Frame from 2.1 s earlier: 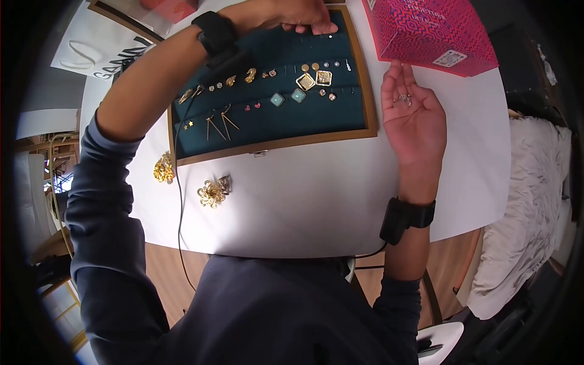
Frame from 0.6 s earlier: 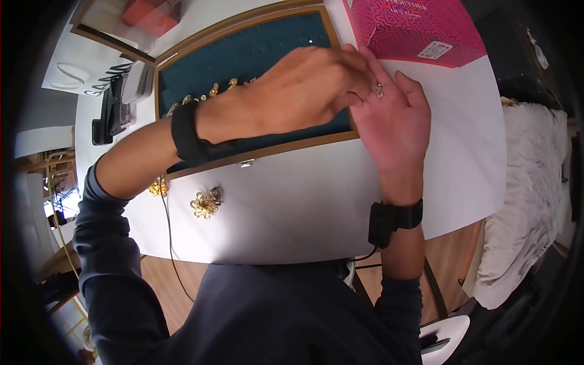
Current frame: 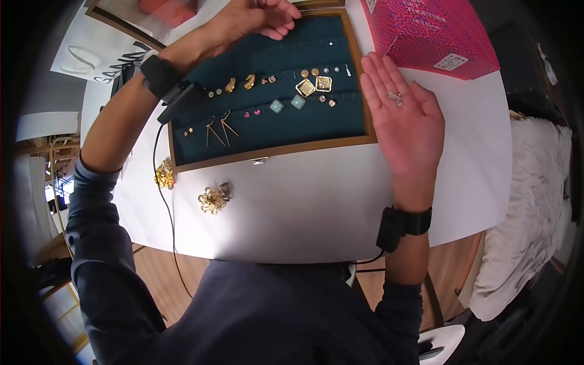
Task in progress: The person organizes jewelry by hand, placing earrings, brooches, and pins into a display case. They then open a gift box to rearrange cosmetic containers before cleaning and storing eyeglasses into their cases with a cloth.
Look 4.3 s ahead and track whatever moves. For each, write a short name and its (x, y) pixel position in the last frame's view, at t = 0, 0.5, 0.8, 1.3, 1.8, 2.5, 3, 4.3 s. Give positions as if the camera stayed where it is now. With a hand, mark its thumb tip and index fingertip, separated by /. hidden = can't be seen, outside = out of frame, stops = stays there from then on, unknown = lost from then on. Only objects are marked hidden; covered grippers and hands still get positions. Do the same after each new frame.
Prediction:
left hand: (288, 20)/(294, 19) (300, 36)/(306, 37) (301, 37)/(312, 37) (293, 37)/(311, 34) (297, 42)/(310, 40) (303, 40)/(310, 37) (306, 43)/(314, 40) (308, 52)/(310, 46)

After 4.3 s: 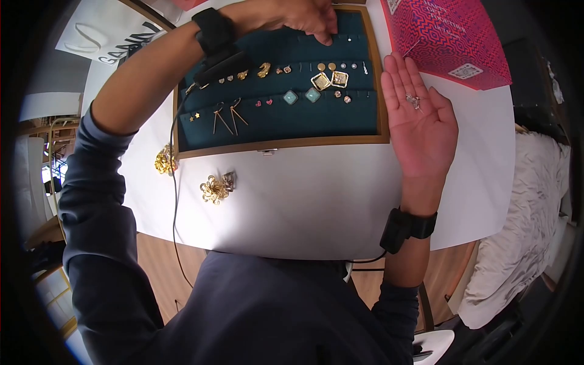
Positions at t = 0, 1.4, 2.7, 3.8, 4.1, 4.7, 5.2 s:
bunch of small silver earrings: hidden (414, 101) (405, 102) hidden hidden (406, 101) (402, 100)
small silver crystal stud earring: hidden hidden (305, 21) (328, 37) stops
left hand: (326, 45)/(328, 40) (335, 39)/(336, 36) (294, 15)/(304, 17) (316, 31)/(322, 34) (318, 32)/(330, 34) (344, 22)/(351, 17) (386, 88)/(399, 86)

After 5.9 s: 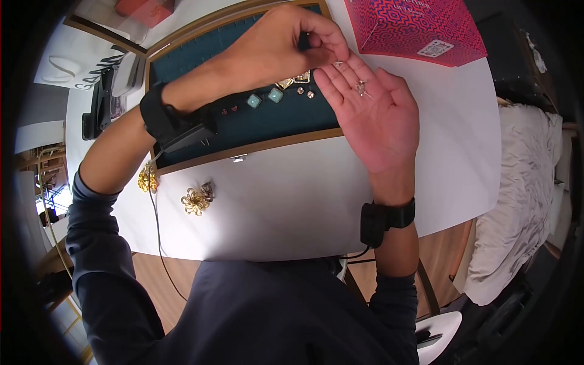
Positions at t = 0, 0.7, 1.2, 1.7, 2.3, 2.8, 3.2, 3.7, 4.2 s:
small silver crystal stud earring: (339, 63) (339, 60) (344, 56) (304, 7) (277, 37) stops
left hand: (329, 60)/(338, 58) (326, 58)/(347, 61) (336, 61)/(349, 60) (294, 17)/(306, 9) (269, 33)/(277, 35) (271, 38)/(275, 38) (270, 35)/(277, 32) (278, 26)/(292, 21) (316, 54)/(324, 49)

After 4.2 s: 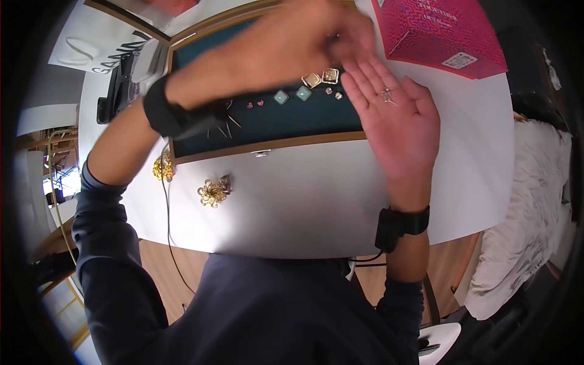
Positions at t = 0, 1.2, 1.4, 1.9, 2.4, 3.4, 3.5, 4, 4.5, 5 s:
left hand: (350, 56)/(358, 52) (286, 29)/(300, 31) (292, 18)/(301, 20) (340, 11)/(308, 35) (334, 8)/(307, 29) (322, 31)/(292, 39) (320, 36)/(288, 41) (328, 8)/(291, 33) (345, 28)/(307, 35) (326, 27)/(299, 37)

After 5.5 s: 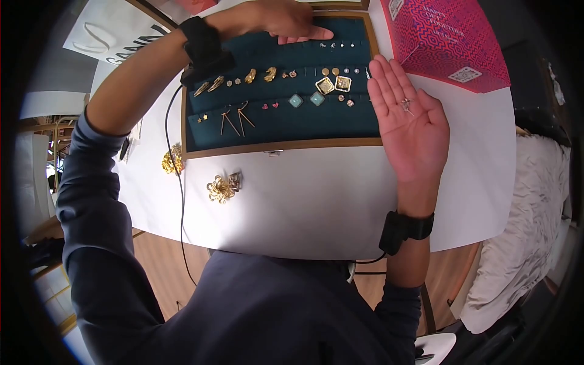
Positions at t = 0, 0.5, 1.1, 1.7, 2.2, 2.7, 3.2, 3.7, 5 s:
bunch of small silver earrings: (405, 105) (407, 104) (407, 104) (407, 104) (400, 105) (394, 102) (393, 104) (398, 105) hidden
tiny silver stud earring: hidden hidden hidden hidden hidden (389, 94) (378, 76) hidden (306, 46)
left hand: (332, 38)/(294, 42) (274, 33)/(225, 54) (363, 14)/(336, 41) (353, 32)/(323, 40) (390, 102)/(402, 100) (380, 90)/(389, 91) (367, 69)/(382, 75) (318, 25)/(317, 27) (306, 46)/(300, 42)

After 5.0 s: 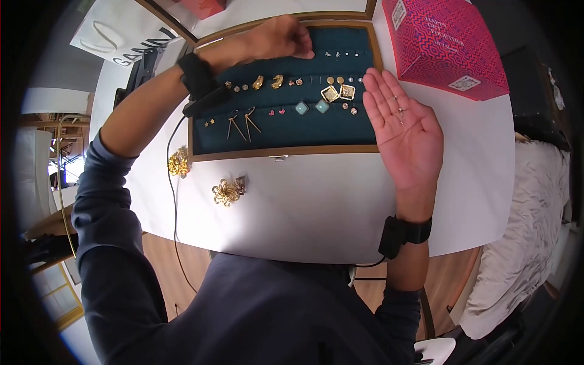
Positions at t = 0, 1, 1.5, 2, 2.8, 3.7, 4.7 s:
tiny silver stud earring: hidden (379, 98) (294, 35) (295, 39) hidden hidden (297, 49)
left hand: (312, 55)/(305, 51) (371, 94)/(380, 89) (290, 38)/(298, 37) (288, 38)/(295, 38) (292, 50)/(303, 46) (366, 95)/(391, 92) (303, 16)/(323, 14)

